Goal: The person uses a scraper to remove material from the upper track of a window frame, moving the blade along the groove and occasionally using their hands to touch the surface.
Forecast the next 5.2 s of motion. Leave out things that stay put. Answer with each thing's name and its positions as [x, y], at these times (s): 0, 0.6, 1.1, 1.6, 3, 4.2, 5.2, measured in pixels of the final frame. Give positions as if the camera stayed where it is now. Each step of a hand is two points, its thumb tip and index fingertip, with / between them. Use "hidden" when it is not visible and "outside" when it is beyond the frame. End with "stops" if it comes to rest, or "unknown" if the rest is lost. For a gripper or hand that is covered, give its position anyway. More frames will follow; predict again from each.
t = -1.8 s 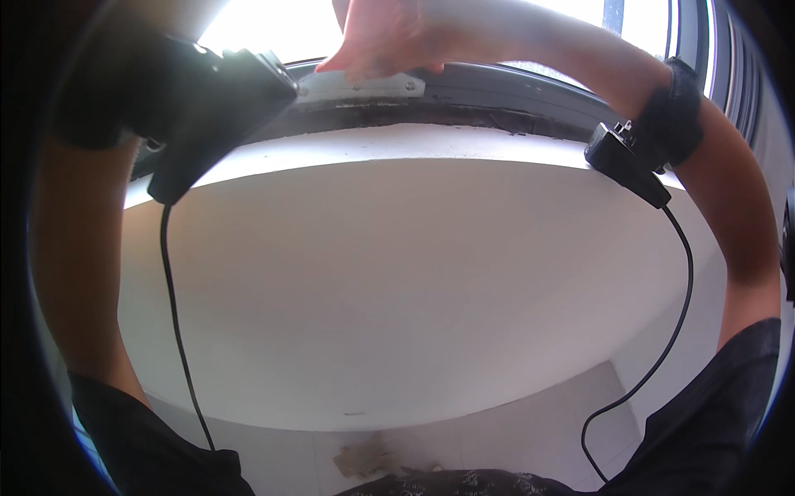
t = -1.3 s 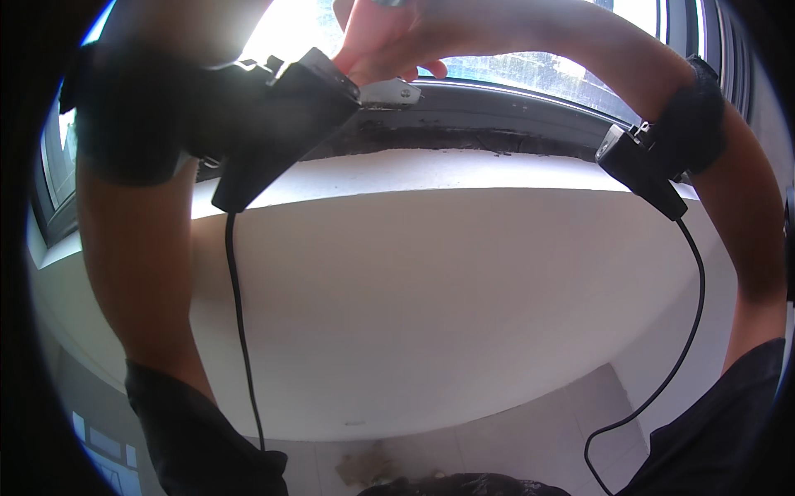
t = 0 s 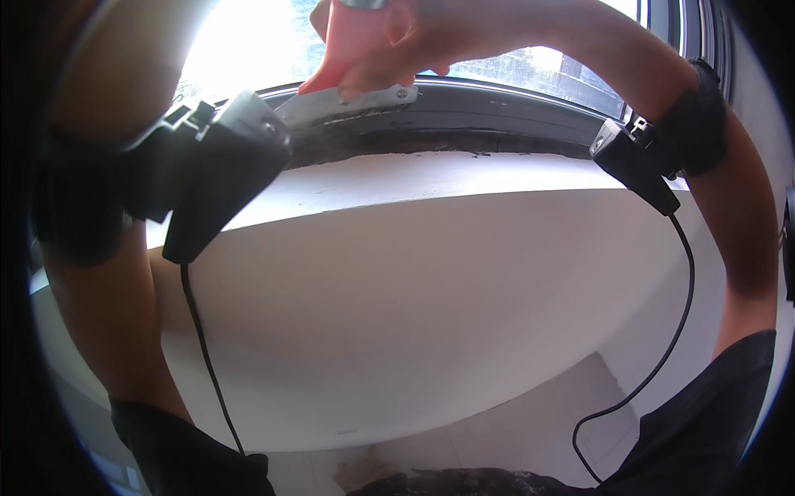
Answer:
red-handled metal scraper: [360, 19] [388, 20] [419, 16] [448, 22] [439, 34] [457, 22] [490, 19]
right hand: [369, 86]/[352, 67] [376, 108]/[361, 88] [403, 106]/[389, 88] [418, 105]/[395, 96] [409, 90]/[394, 74] [422, 90]/[388, 87] [461, 75]/[460, 64]

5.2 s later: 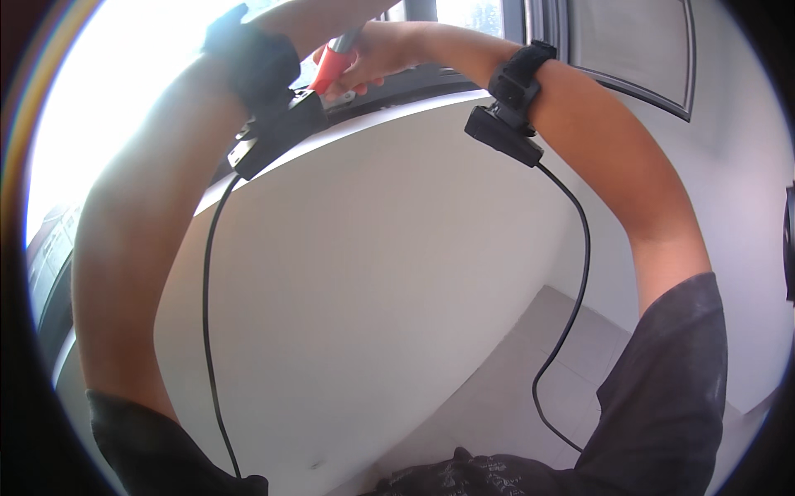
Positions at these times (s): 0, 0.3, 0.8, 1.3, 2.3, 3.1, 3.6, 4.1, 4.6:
red-handled metal scraper: [340, 47] [361, 51] outside hidden hidden hidden hidden hidden hidden
right hand: [327, 103]/[327, 92] [349, 93]/[345, 89] [273, 25]/outside unknown

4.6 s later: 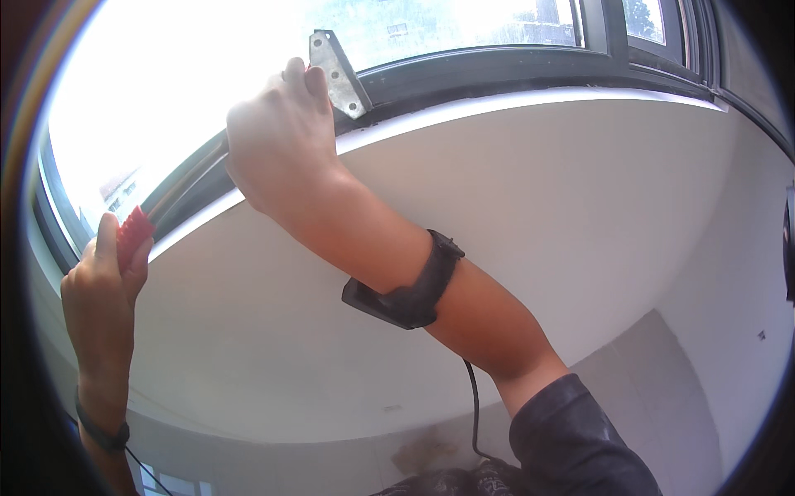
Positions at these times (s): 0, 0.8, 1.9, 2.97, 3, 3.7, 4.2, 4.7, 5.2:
red-handled metal scraper: [193, 171] [165, 146] [167, 146] [177, 138] [178, 138] [192, 130] [225, 116] [242, 108] [455, 294]
left hand: [133, 247]/[111, 218] [92, 218]/[80, 193] unknown
right hand: [259, 144]/[261, 152] [244, 125]/[242, 130] [245, 123]/[246, 127] [265, 126]/[266, 131] [265, 127]/[266, 131] [266, 121]/[273, 125] [294, 102]/[305, 101] [317, 82]/[311, 73] [501, 271]/[489, 261]

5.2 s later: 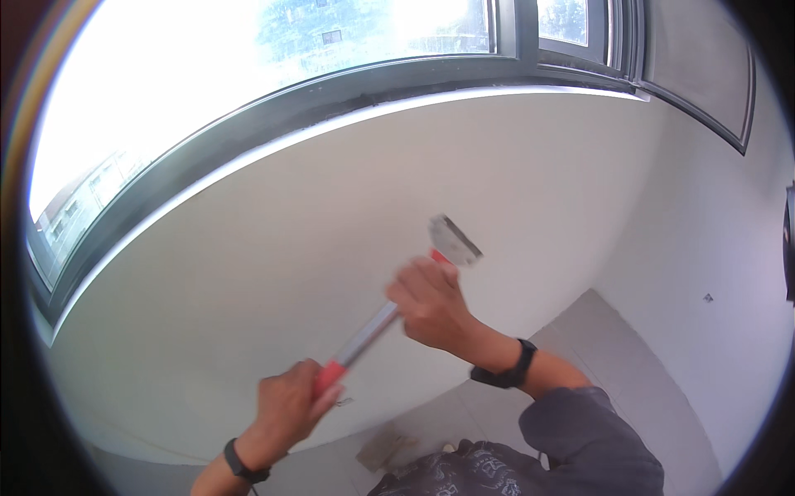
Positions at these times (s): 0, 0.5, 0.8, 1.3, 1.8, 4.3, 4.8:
red-handled metal scraper: [370, 331] [528, 368] [537, 415] [539, 390] [520, 407] [657, 302] [658, 282]
left hand: [325, 385]/[308, 366] [425, 76]/[428, 72] [404, 68]/[403, 69] [377, 75]/[373, 74] [377, 65]/[386, 64] [490, 160]/[468, 124] [547, 150]/[545, 117]
right hand: [414, 300]/[399, 293] [552, 362]/[551, 356] [559, 414]/[562, 411] [558, 397]/[561, 395] [540, 413]/[543, 411] [673, 300]/[670, 300] [673, 281]/[670, 278]

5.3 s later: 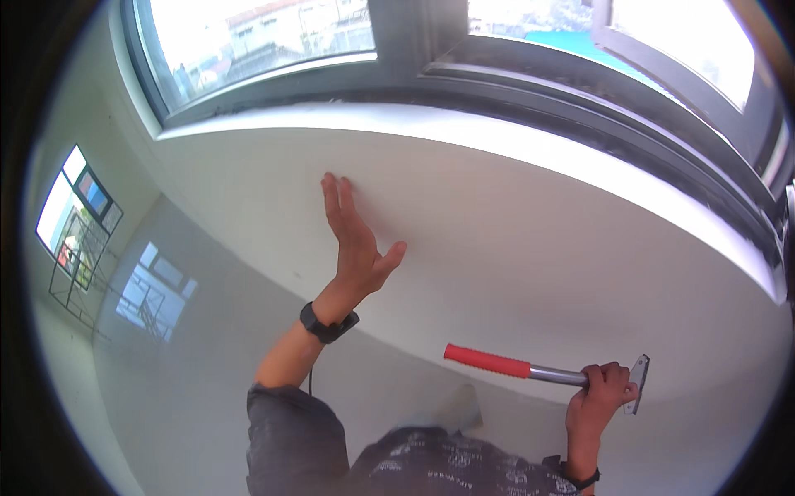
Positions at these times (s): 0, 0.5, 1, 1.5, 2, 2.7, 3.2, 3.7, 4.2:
red-handled metal scraper: [547, 373] [529, 374] [391, 269] [290, 216] [293, 208] [296, 212] [330, 208] [283, 206] [286, 205]
left hand: [402, 238]/[341, 183] [481, 376]/[481, 337] [377, 281]/[351, 278] [279, 225]/[261, 230] [273, 221]/[259, 222] [279, 225]/[262, 227] [306, 218]/[288, 220] [267, 219]/[247, 222] [270, 219]/[250, 222]
right hand: [590, 389]/[586, 374] [578, 390]/[572, 369] [444, 278]/[443, 255] [327, 213]/[324, 197] [331, 203]/[326, 189] [332, 206]/[331, 194] [371, 206]/[373, 196] [325, 201]/[322, 191] [335, 198]/[327, 189]

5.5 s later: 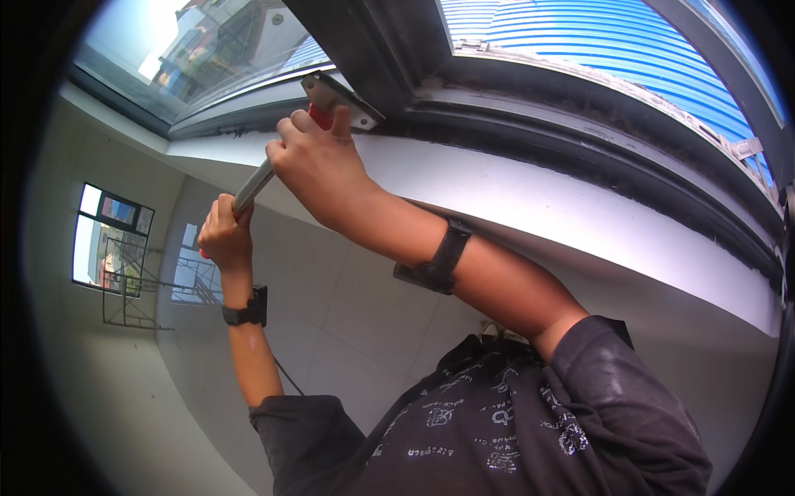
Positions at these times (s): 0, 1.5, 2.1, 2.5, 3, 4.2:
red-handled metal scraper: [257, 181] [253, 179] [261, 172] [263, 171] [264, 172] [283, 165]
left hand: [251, 196]/[231, 209] [243, 195]/[222, 210] [245, 190]/[227, 204] [249, 188]/[228, 203] [250, 188]/[228, 206] [266, 179]/[246, 190]
right hand: [295, 165]/[290, 159] [290, 161]/[289, 154] [304, 156]/[298, 150] [310, 152]/[301, 144] [304, 152]/[302, 148] [341, 152]/[340, 141]

